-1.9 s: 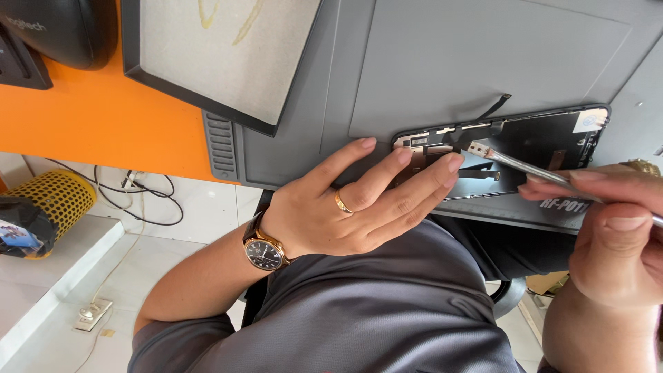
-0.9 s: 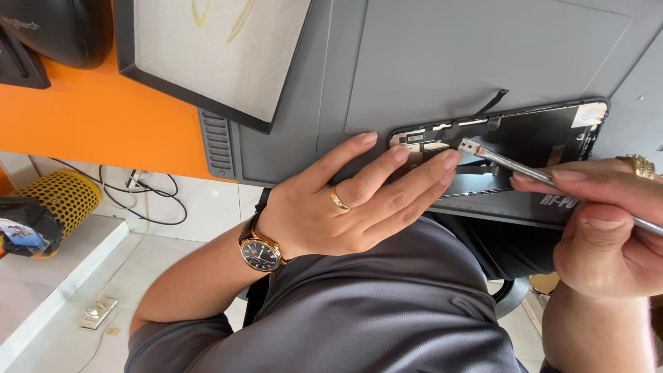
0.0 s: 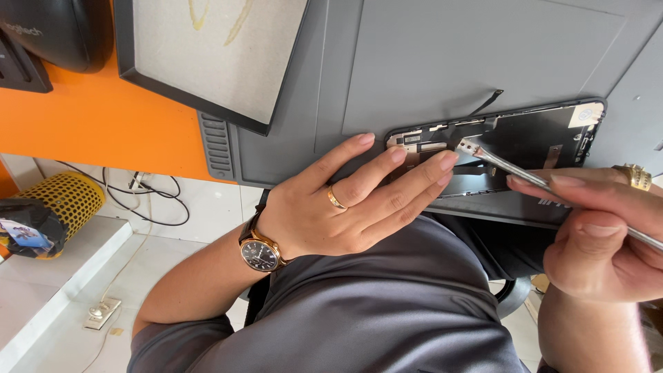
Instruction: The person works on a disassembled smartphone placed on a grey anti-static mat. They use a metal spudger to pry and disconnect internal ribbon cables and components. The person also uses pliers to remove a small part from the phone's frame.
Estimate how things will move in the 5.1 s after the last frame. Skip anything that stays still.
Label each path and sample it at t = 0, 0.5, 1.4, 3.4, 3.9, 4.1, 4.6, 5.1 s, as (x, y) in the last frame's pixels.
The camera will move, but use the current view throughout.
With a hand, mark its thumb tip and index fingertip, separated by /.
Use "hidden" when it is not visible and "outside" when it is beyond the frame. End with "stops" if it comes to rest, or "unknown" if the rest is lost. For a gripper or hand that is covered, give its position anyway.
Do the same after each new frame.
black phone screen assembly: (497, 150) (496, 150) (493, 150) (523, 162) (524, 167) (535, 169) (530, 155) (523, 153)
metal spudger: (549, 186) (548, 189) (545, 192) hidden hidden hidden (614, 241) (573, 234)
left hand: (433, 193)/(453, 165) (434, 192)/(450, 165) (411, 177)/(447, 168) (447, 202)/(478, 188) (448, 204)/(481, 192) (455, 207)/(485, 192) (458, 207)/(477, 186) (442, 212)/(470, 182)
right hand: (605, 218)/(562, 185) (594, 216)/(552, 185) (584, 218)/(544, 184) unknown

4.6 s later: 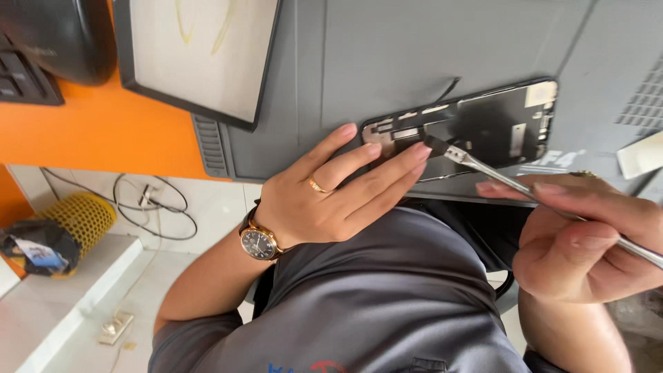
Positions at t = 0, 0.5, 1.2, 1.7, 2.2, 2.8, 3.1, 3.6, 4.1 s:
metal spudger: (544, 200) (521, 202) (509, 197) (500, 198) (503, 203) (503, 203) (507, 204) (502, 199) (501, 197)
left hand: (409, 181)/(424, 161) (394, 185)/(417, 158) (391, 189)/(417, 158) stops
right hand: (606, 228)/(554, 191) (561, 197)/(517, 202) (546, 203)/(521, 187) (519, 206)/(496, 183) (512, 204)/(491, 181) (512, 203)/(488, 180) (519, 199)/(495, 175) (512, 198)/(489, 175) (512, 194)/(487, 173)

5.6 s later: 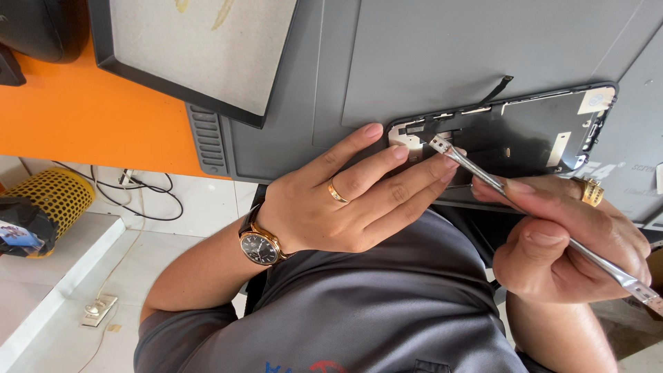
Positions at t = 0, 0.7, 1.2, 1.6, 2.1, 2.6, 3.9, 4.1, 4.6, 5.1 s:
metal spudger: (539, 217) (542, 214) (569, 204) (578, 181) (591, 173) (606, 218) (573, 242) (573, 239) (574, 240) (576, 230)
left hand: (423, 204)/(455, 171) (424, 202)/(455, 171) (424, 188)/(457, 168) (434, 188)/(460, 167) (434, 185)/(460, 167) (437, 156)/(445, 117) (440, 130)/(447, 119) (441, 134)/(443, 122) (440, 148)/(444, 136) (442, 153)/(454, 103)
right hand: (551, 214)/(516, 187) (562, 214)/(522, 186) (649, 257)/(600, 208) (636, 213)/(597, 176) (654, 222)/(614, 174) (625, 280)/(642, 247) (613, 312)/(586, 259) (612, 306)/(597, 258) (614, 311)/(590, 254) (614, 291)/(566, 232)

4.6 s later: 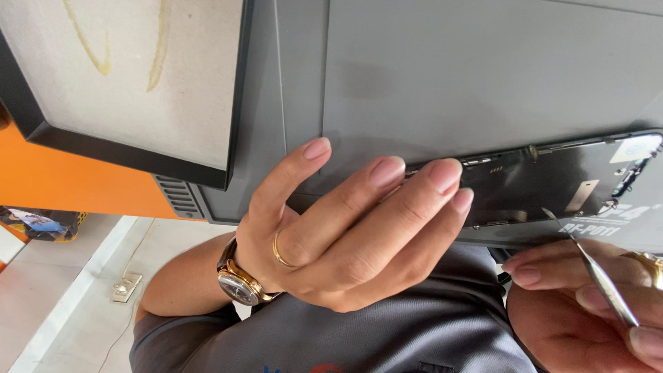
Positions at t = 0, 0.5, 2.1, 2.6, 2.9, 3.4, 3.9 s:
black phone screen assembly: (529, 184) (527, 183) (498, 188) (534, 163) (534, 163) (541, 169) (526, 178)
metal spudger: (609, 292) (597, 274) hidden hidden hidden hidden hidden
left hand: (451, 208)/(455, 195) (452, 229)/(470, 157) (421, 274)/(439, 258) (443, 286)/(459, 279) (437, 288)/(441, 224) (460, 264)/(458, 201) (454, 263)/(457, 205)
right hand: outside/(628, 317) (655, 372)/(600, 285) unknown

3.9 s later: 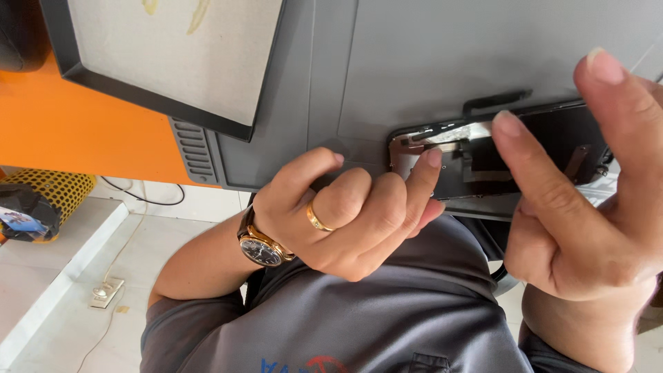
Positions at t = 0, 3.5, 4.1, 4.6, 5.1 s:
black phone screen assembly: (499, 151) (524, 175) (524, 175) (524, 175) (528, 180)

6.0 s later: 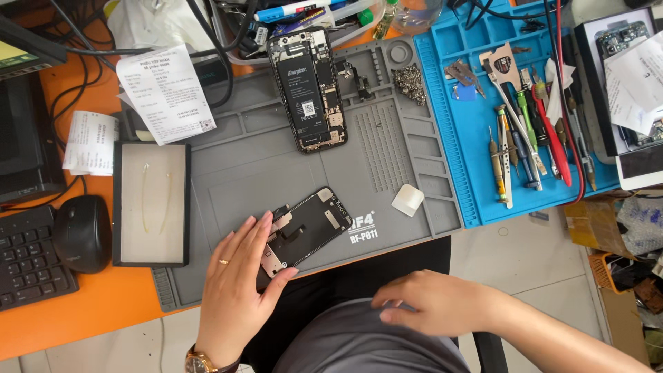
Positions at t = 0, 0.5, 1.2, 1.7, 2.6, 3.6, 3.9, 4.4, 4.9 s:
black phone screen assembly: (301, 230) (296, 231) (287, 232) (279, 228) (276, 231) (296, 231) (299, 233) (300, 235) (290, 232)
small dark-handled pliers: hidden hidden hidden hidden hidden (433, 214) (425, 208) (476, 104) (416, 221)
left hand: (294, 266)/(269, 221) (279, 260)/(266, 222) (282, 259)/(260, 219) (280, 255)/(243, 217) (277, 258)/(236, 220) (284, 256)/(263, 224) (286, 258)/(266, 226) (286, 260)/(267, 227) (280, 265)/(256, 230)
right hand: (382, 311)/(375, 305) (365, 298)/(337, 264) (181, 52)/(189, 78) (249, 126)/(238, 123) (316, 181)/(318, 173) (432, 226)/(428, 200) (409, 204)/(416, 191) (470, 107)/(477, 88) (400, 225)/(397, 208)

